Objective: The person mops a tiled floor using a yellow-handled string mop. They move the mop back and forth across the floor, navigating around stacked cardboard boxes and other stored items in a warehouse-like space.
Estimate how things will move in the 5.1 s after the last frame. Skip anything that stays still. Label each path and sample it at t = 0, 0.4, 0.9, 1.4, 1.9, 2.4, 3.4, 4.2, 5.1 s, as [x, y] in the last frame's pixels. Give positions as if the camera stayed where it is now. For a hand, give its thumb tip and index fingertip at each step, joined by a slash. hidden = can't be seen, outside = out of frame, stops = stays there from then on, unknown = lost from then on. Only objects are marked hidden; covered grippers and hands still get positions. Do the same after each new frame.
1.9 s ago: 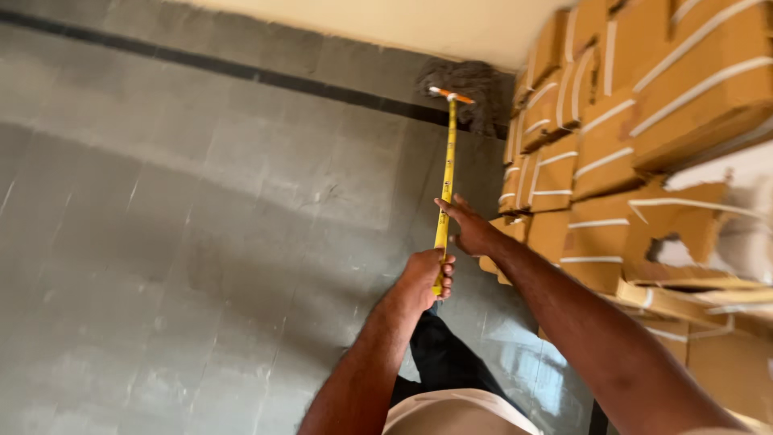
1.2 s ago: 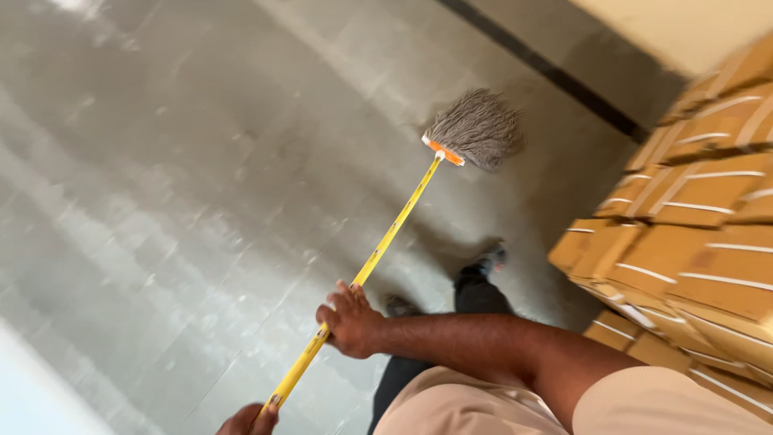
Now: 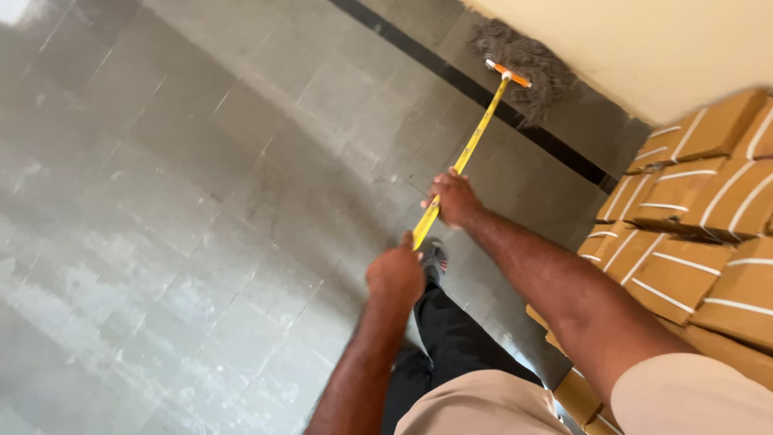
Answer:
yellow-handled string mop: [471, 146] [352, 252] [290, 290] [338, 102] [358, 45] [177, 148] outside [132, 76] outside
left hand: [417, 255]/[406, 233] [253, 433]/[244, 406] outside [277, 227]/[270, 208] [307, 156]/[300, 153] [12, 308]/[5, 301] [165, 89]/[165, 91] outside outside
right hand: [426, 207]/[430, 204] [287, 338]/[294, 325] [240, 403]/[249, 386] [301, 180]/[311, 174] [332, 125]/[333, 110] [105, 251]/[102, 233] [221, 79]/[231, 69] [56, 184]/[63, 177] [32, 42]/[53, 41]

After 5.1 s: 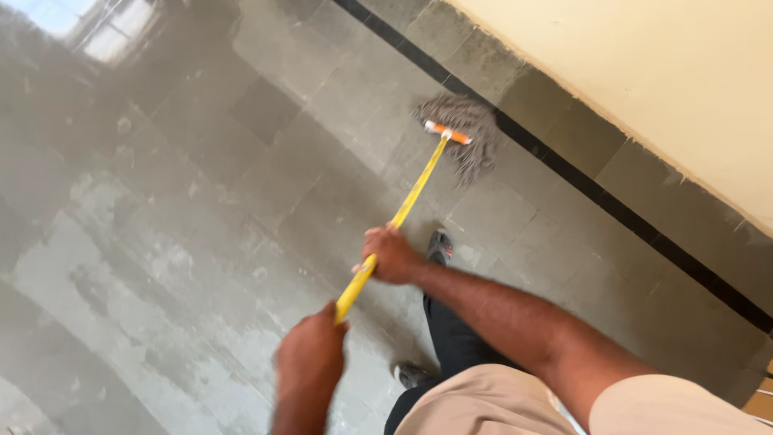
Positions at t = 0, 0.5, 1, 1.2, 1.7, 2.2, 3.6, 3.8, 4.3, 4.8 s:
yellow-handled string mop: [414, 193] [457, 95] [298, 208] [254, 238] [261, 132] outside outside outside outside [108, 44]
left hand: [345, 327]/[333, 310] [412, 197]/[403, 192] [183, 381]/[180, 360] outside/[139, 416] [164, 247]/[166, 233] [297, 74]/[295, 73] [103, 70]/[108, 75] outside/[175, 6] outside [42, 194]/[51, 199]
right hand: [356, 273]/[369, 267] [423, 169]/[424, 160] [239, 305]/[243, 294] [192, 355]/[200, 338] [230, 209]/[242, 201] [337, 74]/[341, 59] [167, 70]/[181, 66] [224, 8]/[231, 1] [186, 16]/outside [74, 128]/[71, 116]

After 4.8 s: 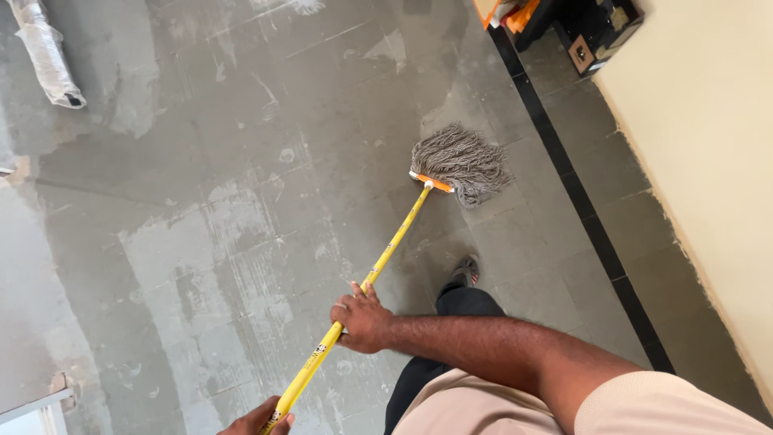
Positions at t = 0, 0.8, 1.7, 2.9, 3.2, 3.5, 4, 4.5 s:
yellow-handled string mop: [393, 244] [504, 45] [375, 94] [273, 51] outside outside outside outside
left hand: [290, 414]/[286, 401] [449, 107]/[446, 116] [281, 217]/[265, 222] [187, 172]/[188, 171] [186, 79]/[182, 81] outside outside [187, 32]/[178, 43]
right hand: [338, 341]/[337, 319] [461, 107]/[469, 101] [333, 167]/[329, 156] [223, 126]/[225, 118] [242, 74]/[246, 64] [281, 0]/outside outside [222, 26]/[221, 24]

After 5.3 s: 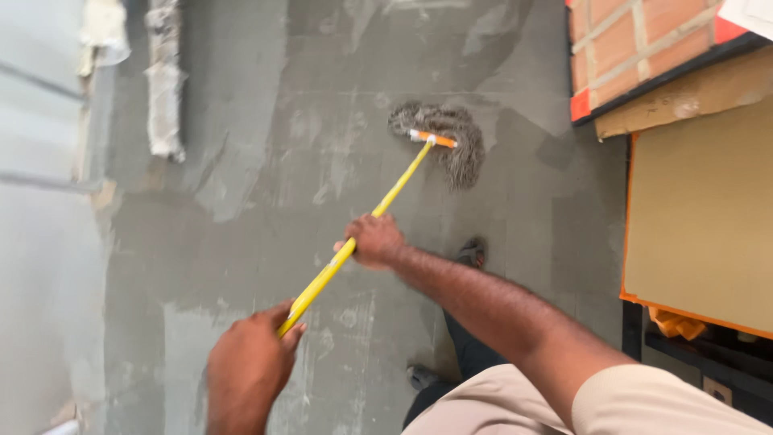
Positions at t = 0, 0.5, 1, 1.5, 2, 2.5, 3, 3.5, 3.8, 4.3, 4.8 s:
yellow-handled string mop: [394, 192] [512, 66] [504, 118] [530, 275] outside outside outside outside outside outside outside
left hand: [299, 328]/[288, 305] [460, 159]/[454, 153] [377, 186]/[384, 175] [374, 251]/[394, 238] outside outside outside outside outside outside outside
right hand: [336, 250]/[350, 244] [466, 121]/[477, 122] [431, 153]/[442, 155] [455, 240]/[458, 251] outside outside outside outside outside outside outside

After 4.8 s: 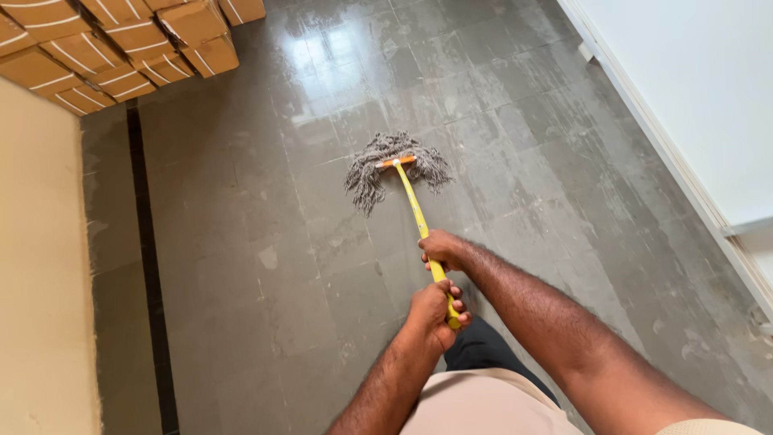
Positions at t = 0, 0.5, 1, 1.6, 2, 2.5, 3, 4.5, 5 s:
yellow-handled string mop: [415, 207] [403, 77] outside outside outside outside outside outside outside
left hand: [449, 281]/[453, 287] [430, 119]/[432, 121] [404, 17]/[404, 20] outside outside outside outside outside outside
right hand: [421, 243]/[421, 248] [406, 123]/[406, 129] [385, 39]/[386, 47] outside outside outside outside outside outside

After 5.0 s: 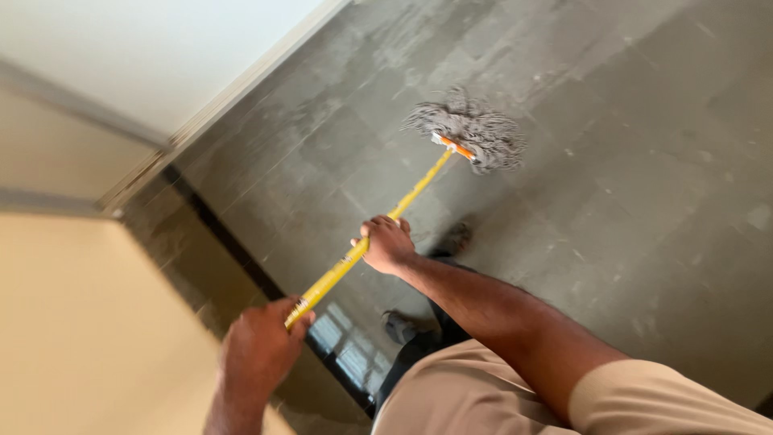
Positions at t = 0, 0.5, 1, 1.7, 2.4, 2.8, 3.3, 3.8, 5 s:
yellow-handled string mop: [413, 193] [519, 63] outside outside outside outside outside outside outside
left hand: [312, 314]/[297, 302] [437, 134]/[422, 129] outside outside outside outside outside outside outside
right hand: [357, 242]/[366, 240] [451, 125]/[459, 119] [548, 32]/[546, 33] outside outside outside outside outside outside

